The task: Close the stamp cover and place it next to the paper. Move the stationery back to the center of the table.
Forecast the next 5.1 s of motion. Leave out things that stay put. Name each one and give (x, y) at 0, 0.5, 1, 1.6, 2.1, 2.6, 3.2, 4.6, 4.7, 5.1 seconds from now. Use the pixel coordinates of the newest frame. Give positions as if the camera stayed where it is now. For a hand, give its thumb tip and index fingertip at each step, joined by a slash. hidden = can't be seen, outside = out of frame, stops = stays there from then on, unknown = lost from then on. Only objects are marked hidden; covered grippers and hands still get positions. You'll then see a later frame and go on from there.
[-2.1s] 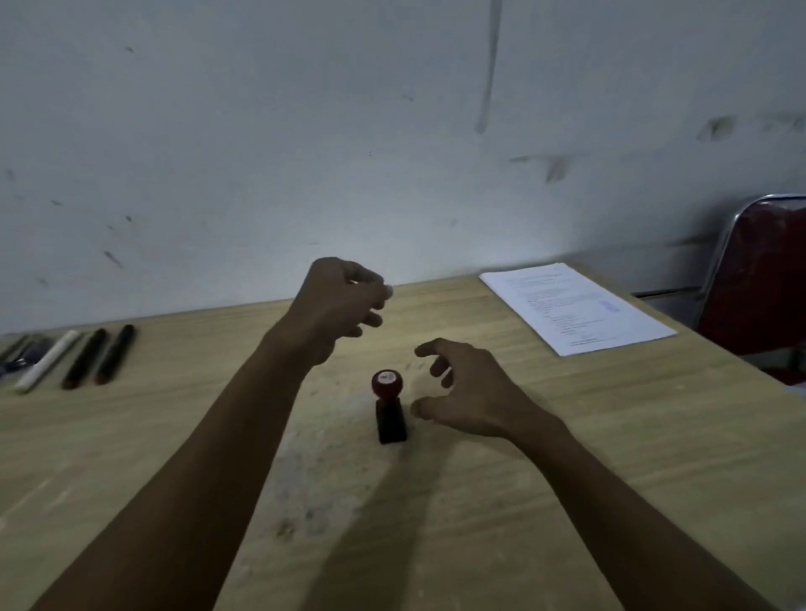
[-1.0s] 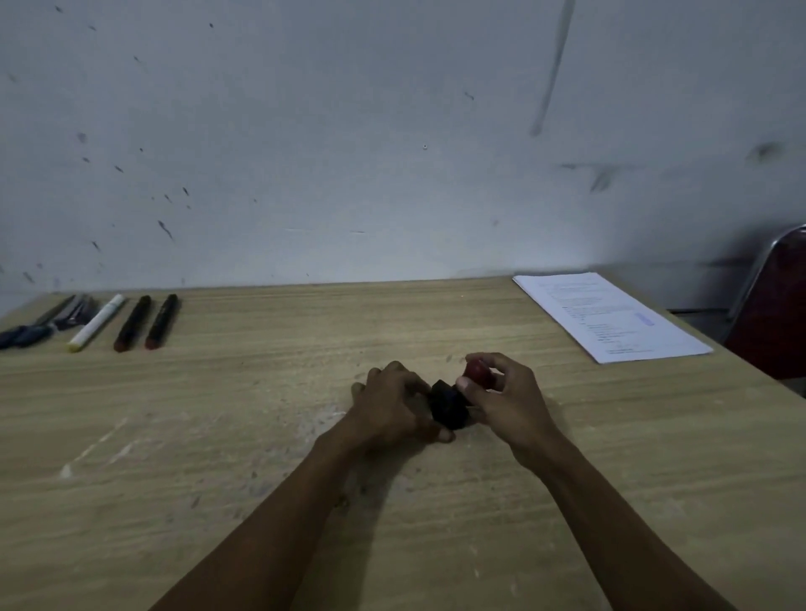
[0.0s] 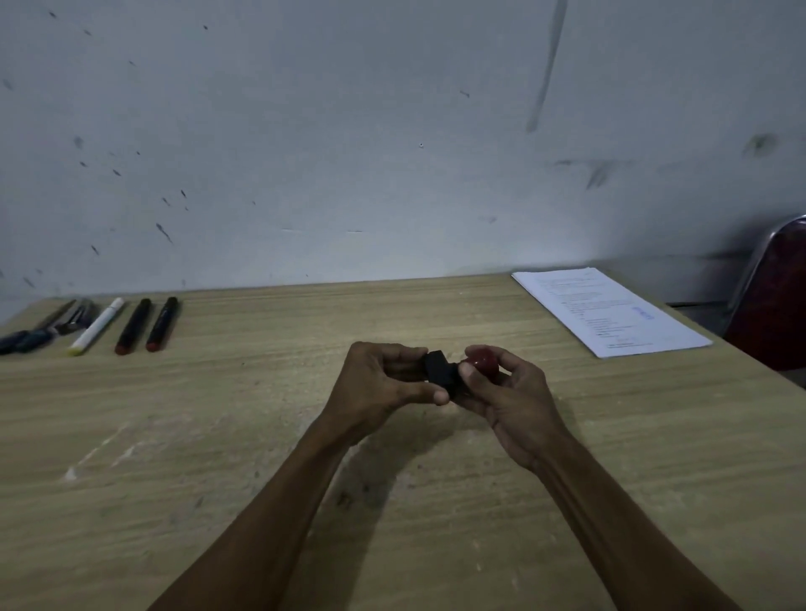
red-handled stamp with black base: (460, 370) (468, 344) (475, 339) (473, 351) (473, 347) (479, 347) (505, 332) (519, 286) stops
left hand: (443, 399)/(433, 358) (449, 382)/(444, 339) (456, 374)/(436, 321) (452, 383)/(436, 326) (456, 379)/(437, 325) (484, 387)/(470, 324) (528, 347)/(512, 344) (529, 304)/(501, 263) (524, 301)/(497, 261) (465, 311)/(456, 281)
right hand: (461, 370)/(464, 356) (463, 346)/(468, 323) (464, 337)/(475, 315) (460, 353)/(470, 333) (466, 349)/(465, 342) (467, 360)/(474, 362) (523, 344)/(521, 341) (549, 307)/(556, 300) (545, 308)/(552, 297) (485, 326)/(489, 314)

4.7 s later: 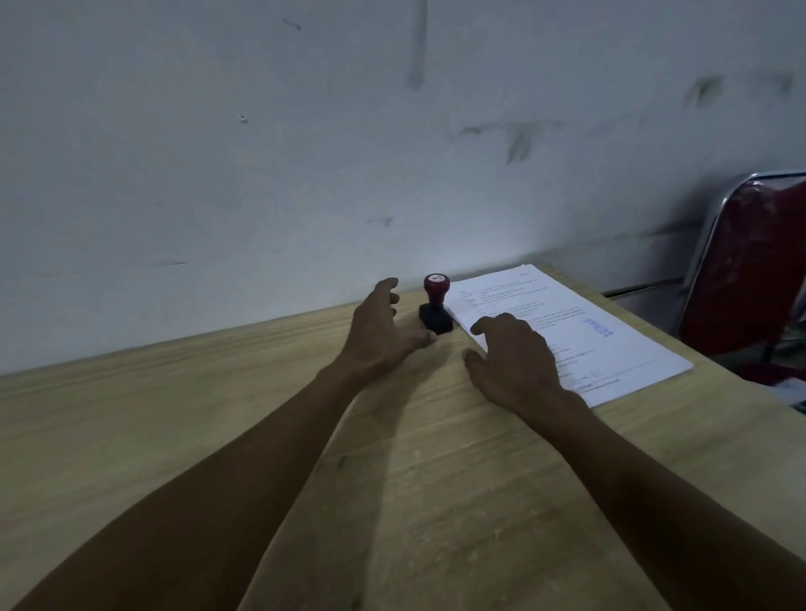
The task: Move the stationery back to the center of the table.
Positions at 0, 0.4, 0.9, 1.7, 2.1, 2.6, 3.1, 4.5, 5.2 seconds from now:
black marker with red end: outside outside outside outside outside outside outside outside (266, 585)
black marker with red end: outside outside outside outside outside outside (257, 515) (355, 520) (393, 487)
left hand: (436, 338)/(395, 280) (319, 401)/(301, 346) outside outside outside outside outside outside outside
right hand: (466, 345)/(475, 324) (362, 415)/(371, 386) outside outside outside outside (170, 607)/outside outside/(324, 590) outside

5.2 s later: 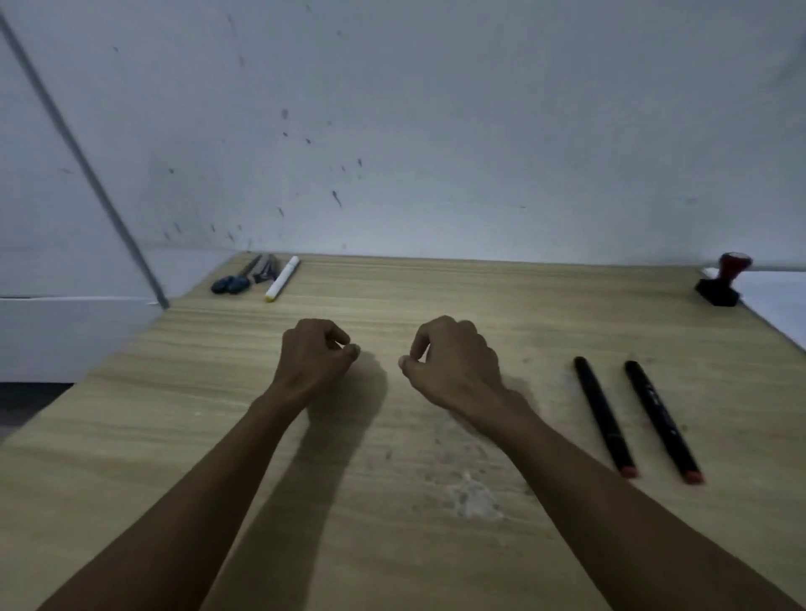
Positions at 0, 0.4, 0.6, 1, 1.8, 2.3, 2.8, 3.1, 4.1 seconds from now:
white marker with yellow end: (282, 278) (282, 278) (282, 278) (274, 260) (343, 299) (478, 383) (504, 400) (504, 399) (498, 378)
small metal and purple stapler: (266, 268) (266, 268) (266, 268) (260, 266) (299, 286) (402, 375) (450, 386) (455, 387) hidden
left hand: (359, 345)/(349, 341) (250, 289)/(249, 291) (243, 270)/(242, 277) (271, 266)/(249, 260) (307, 295)/(296, 307) (415, 378)/(390, 387) (461, 392)/(442, 386) (460, 396)/(441, 382) (335, 341)/(318, 333)
right hand: (399, 358)/(412, 358) (297, 317)/(302, 312) (274, 293)/(281, 288) (257, 284)/(271, 272) (331, 313)/(350, 312) (468, 405)/(489, 408) (498, 421)/(525, 428) (496, 423)/(529, 434) (376, 364)/(394, 355)

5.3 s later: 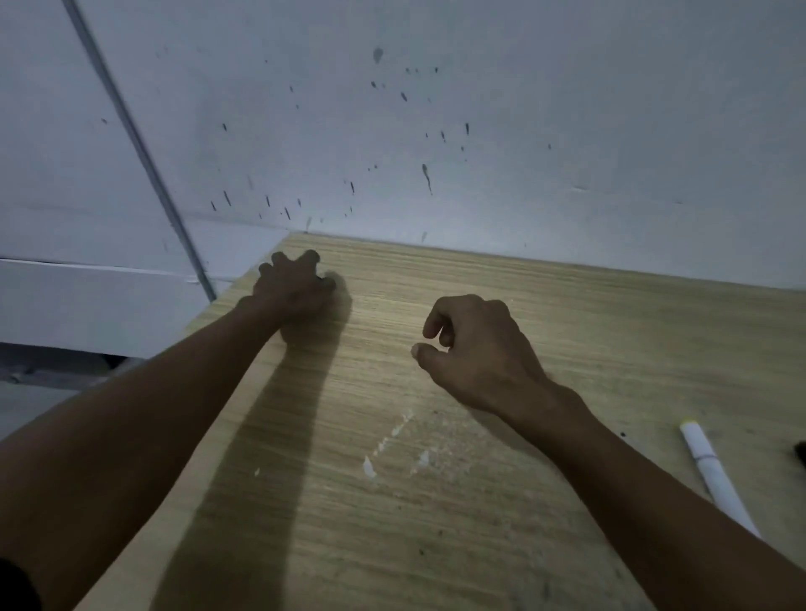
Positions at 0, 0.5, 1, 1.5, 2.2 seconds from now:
scissors with dark blue handles: hidden (418, 345) (540, 483) (557, 506) (582, 512)
left hand: (331, 281)/(313, 261) (449, 379)/(425, 361) (587, 556)/(537, 505) (599, 577)/(550, 513) outside/(575, 488)
right hand: (412, 341)/(425, 331) (515, 421)/(532, 411) (709, 583)/(743, 583) outside outside

